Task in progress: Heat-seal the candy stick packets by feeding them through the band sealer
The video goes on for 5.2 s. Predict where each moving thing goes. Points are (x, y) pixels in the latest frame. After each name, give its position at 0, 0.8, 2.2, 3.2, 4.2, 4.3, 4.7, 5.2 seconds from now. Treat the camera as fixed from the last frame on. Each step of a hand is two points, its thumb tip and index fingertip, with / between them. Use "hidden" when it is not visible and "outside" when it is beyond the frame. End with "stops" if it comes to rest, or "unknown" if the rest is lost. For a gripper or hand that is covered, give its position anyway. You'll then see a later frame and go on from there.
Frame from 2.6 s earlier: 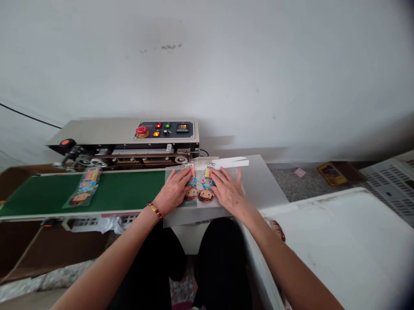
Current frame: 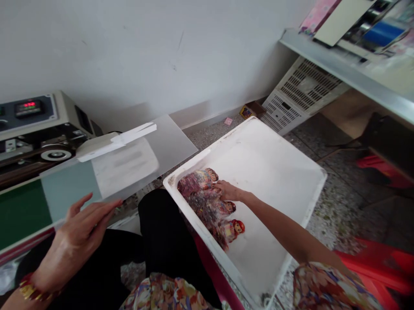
stack of candy stick packets: hidden (165, 159) (101, 171) (101, 173) (118, 167) (110, 169) (105, 166) (110, 170)
candy stick packet: hidden hidden (64, 189) outside hidden hidden hidden hidden
candy stick packet: hidden hidden hidden hidden (64, 185) (49, 193) outside outside
left hand: (112, 215)/(124, 201) (145, 171)/(142, 160) (64, 185)/(69, 172) (91, 176)/(94, 162) (82, 179)/(87, 163) (66, 187)/(70, 170) (66, 179)/(76, 166) (84, 175)/(92, 163)

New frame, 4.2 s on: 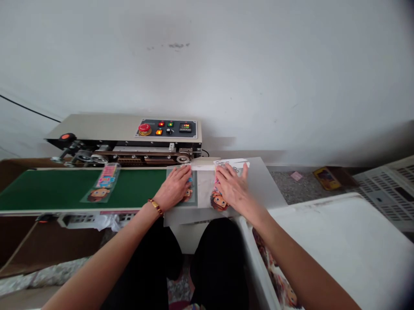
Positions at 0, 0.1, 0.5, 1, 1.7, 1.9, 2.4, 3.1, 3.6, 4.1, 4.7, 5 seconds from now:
stack of candy stick packets: (222, 189) (215, 187) (216, 184) (213, 188) (217, 191) (213, 192) (216, 193) (216, 193) (216, 193) (216, 193) (214, 185) (216, 184)
candy stick packet: (188, 185) (176, 185) (128, 183) (128, 183) hidden hidden hidden hidden hidden hidden hidden hidden
candy stick packet: hidden hidden (198, 185) (197, 186) (191, 195) (188, 193) (190, 193) (181, 176) (192, 182) (187, 187) (110, 185) (110, 185)
left hand: (189, 183)/(194, 172) (178, 183)/(183, 172) (184, 179)/(190, 172) (193, 181)/(200, 174) (186, 191)/(189, 181) (187, 186)/(192, 179) (187, 189)/(184, 172) (190, 167)/(183, 169) (188, 172)/(192, 167) (185, 182)/(190, 171) (196, 183)/(202, 175) (189, 183)/(195, 173)
right hand: (216, 179)/(211, 173) (209, 179)/(205, 175) (199, 177)/(195, 171) (209, 182)/(207, 177) (201, 175)/(197, 173) (205, 183)/(199, 181) (197, 169)/(196, 171) (193, 161)/(196, 163) (203, 160)/(197, 158) (209, 181)/(206, 180) (208, 182)/(201, 175) (214, 185)/(209, 182)

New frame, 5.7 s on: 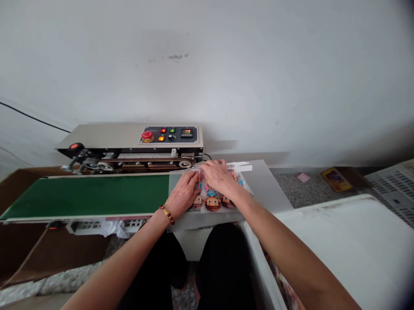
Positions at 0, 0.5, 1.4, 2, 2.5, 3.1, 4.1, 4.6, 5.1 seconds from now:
stack of candy stick packets: (219, 191) (221, 194) (220, 186) (229, 190) (228, 188) (218, 189) (219, 191) (220, 191) (223, 187)
candy stick packet: (197, 191) (197, 192) (157, 191) (86, 190) (86, 190) hidden hidden hidden hidden
candy stick packet: hidden hidden (203, 190) (201, 190) (178, 188) (104, 190) hidden hidden hidden
candy stick packet: hidden hidden hidden hidden hidden (201, 190) (202, 191) (200, 191) (168, 189)
left hand: (198, 189)/(201, 174) (200, 191)/(202, 178) (173, 182)/(176, 175) (199, 189)/(204, 176) (177, 186)/(181, 175) (202, 189)/(207, 178) (202, 191)/(206, 178) (199, 190)/(203, 177) (169, 186)/(172, 177)
right hand: (207, 171)/(202, 173) (206, 171)/(200, 175) (209, 181)/(201, 180) (205, 170)/(200, 172) (226, 181)/(217, 176) (218, 181)/(210, 176) (211, 170)/(204, 172) (213, 173)/(205, 173) (217, 185)/(207, 178)

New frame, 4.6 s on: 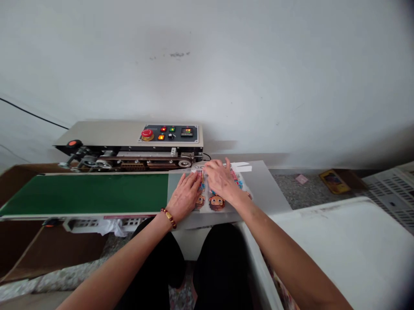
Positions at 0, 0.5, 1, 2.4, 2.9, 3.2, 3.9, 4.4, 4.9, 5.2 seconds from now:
stack of candy stick packets: (219, 190) (222, 187) (234, 186) (231, 189) (231, 189) (231, 189) hidden hidden hidden hidden
candy stick packet: (199, 190) (167, 187) (104, 188) hidden hidden hidden hidden hidden hidden hidden
candy stick packet: hidden (214, 190) (195, 188) (35, 188) hidden hidden hidden hidden hidden hidden
candy stick packet: hidden hidden hidden (203, 189) (203, 189) (197, 187) (121, 188) (121, 188) hidden hidden
left hand: (198, 189)/(202, 177) (168, 184)/(171, 176) (195, 188)/(200, 176) (200, 191)/(206, 178) (201, 191)/(207, 177) (195, 189)/(201, 177) (193, 188)/(199, 178) (202, 191)/(205, 177) (201, 191)/(204, 177) (197, 189)/(201, 175)
right hand: (212, 173)/(204, 172) (216, 184)/(207, 177) (227, 182)/(219, 177) (211, 169)/(204, 169) (215, 170)/(206, 172) (222, 171)/(212, 167) (210, 180)/(201, 173) (205, 169)/(199, 171) (216, 170)/(206, 165) (250, 192)/(242, 187)

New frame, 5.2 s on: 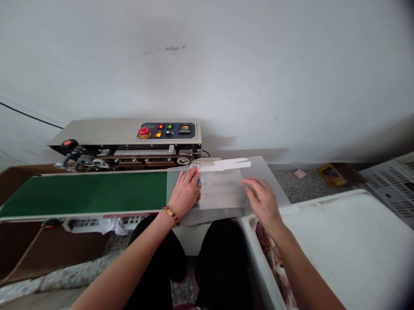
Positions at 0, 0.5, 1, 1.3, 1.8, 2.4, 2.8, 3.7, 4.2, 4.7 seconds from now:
stack of candy stick packets: hidden (284, 288) (285, 287) (280, 282) (282, 290) (312, 246) (225, 178) (218, 183) (227, 186) (220, 185)
right hand: (250, 189)/(242, 183) (314, 268)/(306, 256) (295, 301)/(281, 267) (290, 304)/(277, 268) outside/(287, 289) (297, 250)/(289, 228) (218, 176)/(227, 170) (212, 172)/(215, 165) (217, 177)/(214, 170) (212, 179)/(208, 173)

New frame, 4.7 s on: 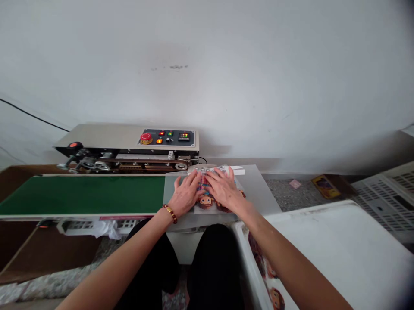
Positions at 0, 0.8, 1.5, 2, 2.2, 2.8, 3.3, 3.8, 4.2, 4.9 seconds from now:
stack of candy stick packets: (215, 189) (220, 189) (228, 187) (223, 189) (221, 190) (224, 189) (222, 189) (224, 187) (226, 190) (227, 194)
candy stick packet: (193, 189) (183, 190) (44, 183) (44, 183) (44, 183) hidden hidden hidden hidden hidden
candy stick packet: (205, 190) (203, 190) (183, 190) (124, 188) (124, 188) (124, 188) hidden hidden hidden hidden
candy stick packet: hidden hidden hidden (204, 190) (206, 190) (199, 189) (200, 190) (191, 189) (149, 189) (149, 189)
left hand: (201, 189)/(202, 176) (179, 188)/(186, 178) (181, 191)/(187, 179) (180, 190)/(186, 182) (201, 192)/(205, 182) (194, 192)/(199, 181) (199, 191)/(203, 180) (190, 190)/(195, 179) (184, 190)/(189, 181) (201, 196)/(206, 183)
right hand: (208, 184)/(204, 178) (201, 184)/(197, 178) (201, 185)/(197, 181) (200, 181)/(197, 177) (211, 181)/(205, 176) (210, 187)/(204, 181) (211, 187)/(206, 181) (211, 187)/(205, 181) (208, 180)/(201, 177) (216, 172)/(207, 172)

